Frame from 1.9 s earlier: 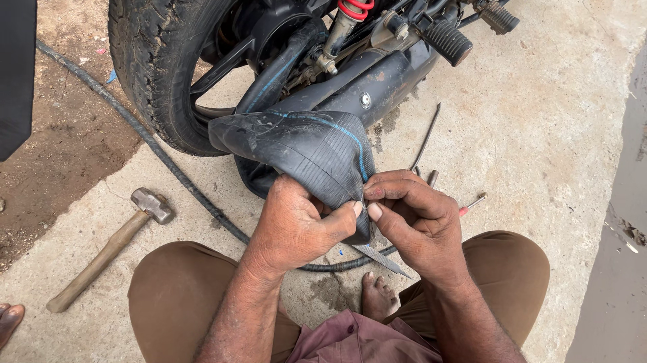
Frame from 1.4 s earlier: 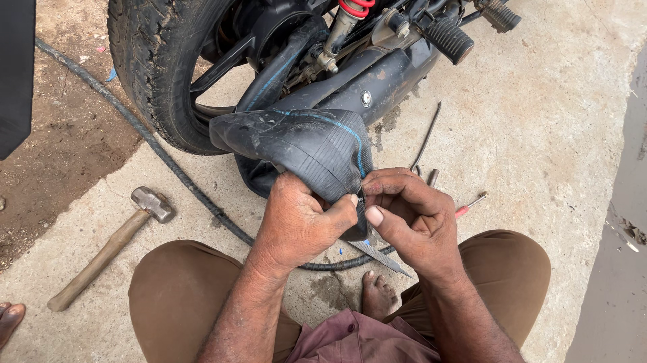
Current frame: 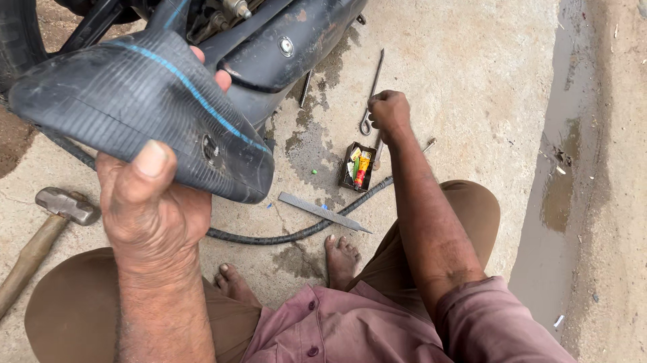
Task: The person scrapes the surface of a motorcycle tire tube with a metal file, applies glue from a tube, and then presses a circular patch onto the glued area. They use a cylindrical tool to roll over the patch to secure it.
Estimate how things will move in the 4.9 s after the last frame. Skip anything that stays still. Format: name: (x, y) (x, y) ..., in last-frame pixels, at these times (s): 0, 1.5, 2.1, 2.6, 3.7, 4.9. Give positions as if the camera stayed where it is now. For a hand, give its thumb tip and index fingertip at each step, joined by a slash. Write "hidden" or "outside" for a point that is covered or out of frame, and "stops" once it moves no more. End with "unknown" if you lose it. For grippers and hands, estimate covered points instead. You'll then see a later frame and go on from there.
black inner tube with blue stripe: (147, 116) (190, 128) (161, 139) (173, 132) (188, 130) (186, 134)
rusty cylindrical roller tool: (378, 147) (380, 29) hidden (185, 208) (249, 215) (290, 185)
left hand: (164, 163)/(165, 86) (93, 109)/(210, 63) (70, 117)/(184, 30) (84, 126)/(197, 33) (102, 128)/(203, 39) (91, 132)/(202, 44)
right hand: (376, 104)/(372, 104) (381, 41)/(374, 37) (219, 163)/(193, 108) (257, 166)/(233, 149) (262, 186)/(237, 170) (266, 166)/(250, 150)

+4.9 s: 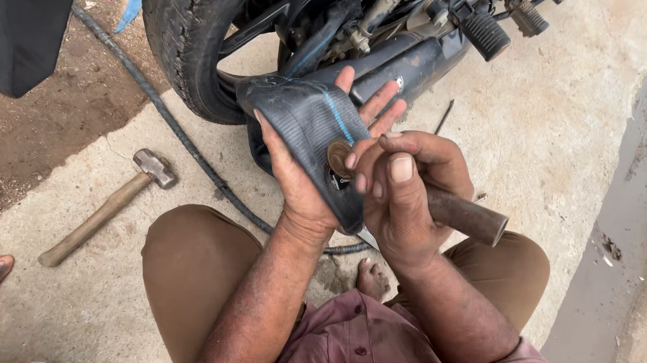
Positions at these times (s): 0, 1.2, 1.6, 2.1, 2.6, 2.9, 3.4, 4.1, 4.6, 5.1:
black inner tube with blue stripe: (308, 136) (305, 140) (296, 136) (255, 133) (248, 128) (241, 132) (244, 142) (240, 158) (237, 149) (294, 126)
rusty cylindrical roller tool: (423, 198) (434, 208) (419, 222) (441, 157) (467, 169) stops
flat metal file: (368, 239) (368, 239) (368, 239) (368, 239) (368, 239) (360, 228) (433, 160) (450, 176) (445, 183) (450, 176)
left hand: (243, 118)/(345, 71) (234, 113)/(343, 67) (245, 117)/(351, 75) (214, 111)/(316, 83) (222, 105)/(303, 77) (218, 100)/(307, 79) (214, 109)/(312, 72) (207, 123)/(306, 73) (203, 111)/(306, 75) (289, 97)/(352, 70)
right hand: (405, 178)/(391, 163) (416, 189)/(405, 171) (404, 179)/(388, 163) (425, 152)/(422, 152) (383, 198)/(396, 196) (348, 241)/(351, 232) (418, 168)/(421, 168) (441, 185)/(450, 183) (424, 198)/(419, 204) (414, 177)/(405, 128)

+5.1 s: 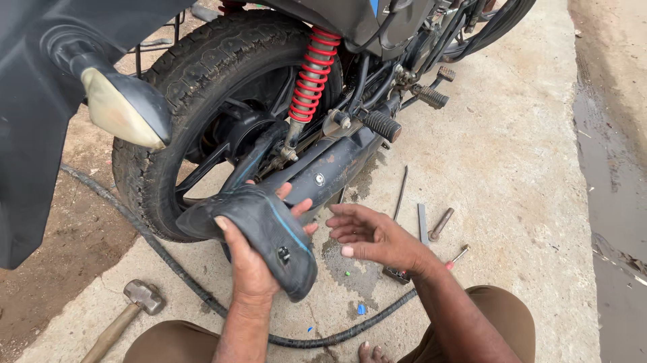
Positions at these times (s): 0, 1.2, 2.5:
black inner tube with blue stripe: (261, 230) (373, 125) (373, 125)
left hand: (216, 220)/(274, 183) (225, 264)/(187, 256) (189, 208)/(116, 174)
right hand: (350, 253)/(340, 212) (347, 252)/(344, 251) (254, 230)/(268, 210)

